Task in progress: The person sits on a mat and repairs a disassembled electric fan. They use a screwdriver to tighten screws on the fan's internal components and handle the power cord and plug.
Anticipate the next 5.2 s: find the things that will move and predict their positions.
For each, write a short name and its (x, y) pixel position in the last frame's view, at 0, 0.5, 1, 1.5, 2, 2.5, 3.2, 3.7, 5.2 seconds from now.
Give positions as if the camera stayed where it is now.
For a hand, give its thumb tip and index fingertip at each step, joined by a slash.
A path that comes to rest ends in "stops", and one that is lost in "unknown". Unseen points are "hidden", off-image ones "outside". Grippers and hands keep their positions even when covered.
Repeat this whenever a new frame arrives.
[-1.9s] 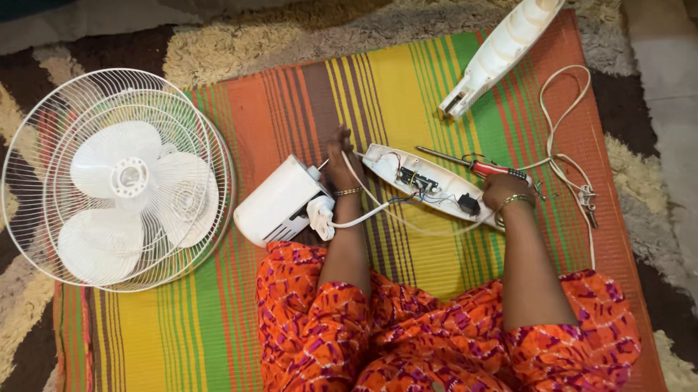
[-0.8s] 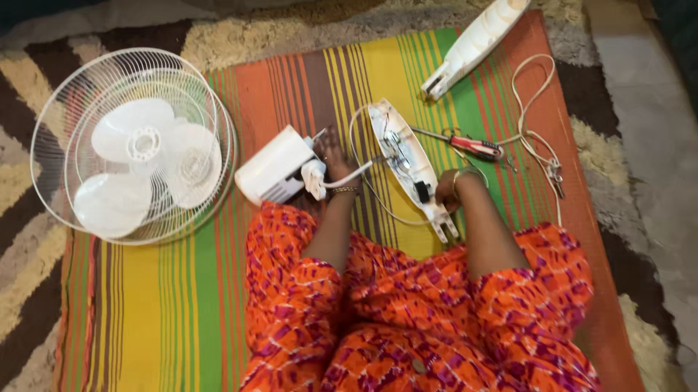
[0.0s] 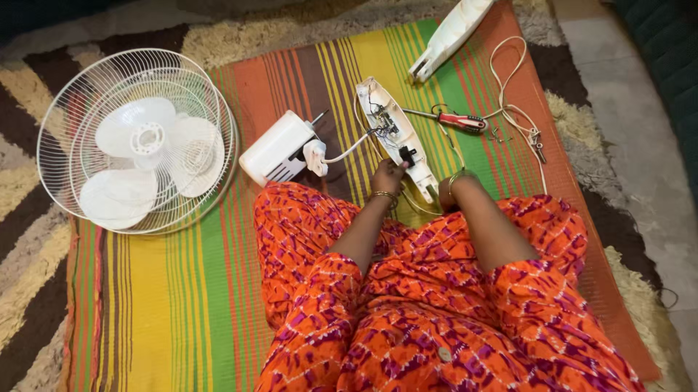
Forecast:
open white fan housing with wiring: (395, 136) (400, 148) (405, 162) (405, 162) (405, 162) (405, 162) (425, 136) (417, 138) (419, 137)
small black capacitor: (406, 156) (407, 175) (420, 190) (420, 190) (420, 190) (420, 190) (429, 162) stops
left hand: (409, 162)/(394, 162) (406, 178)/(390, 171) (404, 191)/(388, 175) (494, 281)/(493, 273) (548, 274)/(557, 264) (496, 211)/(498, 197) (428, 178)/(425, 158) (420, 161)/(415, 160) (427, 176)/(419, 155)
right hand: (451, 203)/(448, 201) (439, 171)/(443, 180) (457, 165)/(457, 167) (471, 119)/(465, 118) (573, 276)/(556, 247) (556, 147)/(577, 135) (442, 161)/(444, 152) (433, 172)/(430, 170) (434, 167)/(427, 160)

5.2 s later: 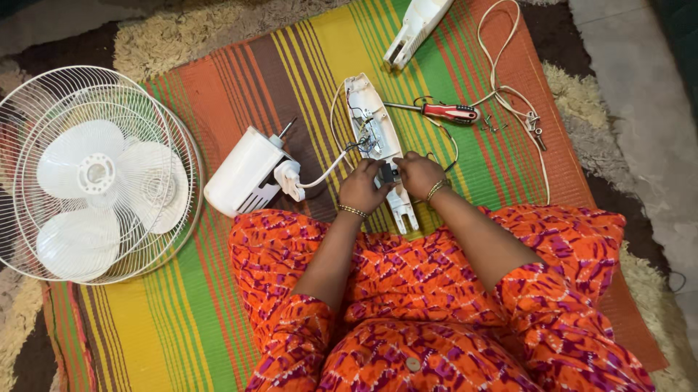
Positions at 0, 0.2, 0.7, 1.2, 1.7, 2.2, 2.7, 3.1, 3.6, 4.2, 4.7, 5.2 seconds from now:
right hand: (402, 171)/(395, 162) (402, 172)/(395, 163) (400, 171)/(394, 165) (399, 170)/(393, 166) (503, 108)/(505, 103) (496, 127)/(497, 123) (485, 128)/(493, 127) (489, 121)/(493, 128) (499, 123)/(496, 126) (497, 126)/(498, 127) (497, 123)/(498, 127) (411, 161)/(410, 158)

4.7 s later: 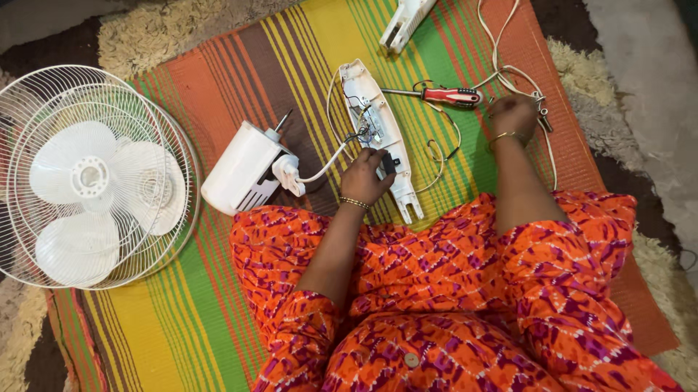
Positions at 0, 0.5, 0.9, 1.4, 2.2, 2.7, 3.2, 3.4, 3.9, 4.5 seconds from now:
small metal screw: hidden (411, 142) (403, 156) (426, 132) (475, 82) hidden hidden hidden hidden (483, 71)
right hand: (502, 100)/(502, 105) (411, 147)/(410, 143) (406, 156)/(406, 153) (491, 71)/(488, 69) (488, 82)/(484, 76) (499, 103)/(501, 102) (492, 104)/(491, 101) (495, 104)/(494, 98) (492, 109)/(491, 109) (484, 73)/(487, 68)

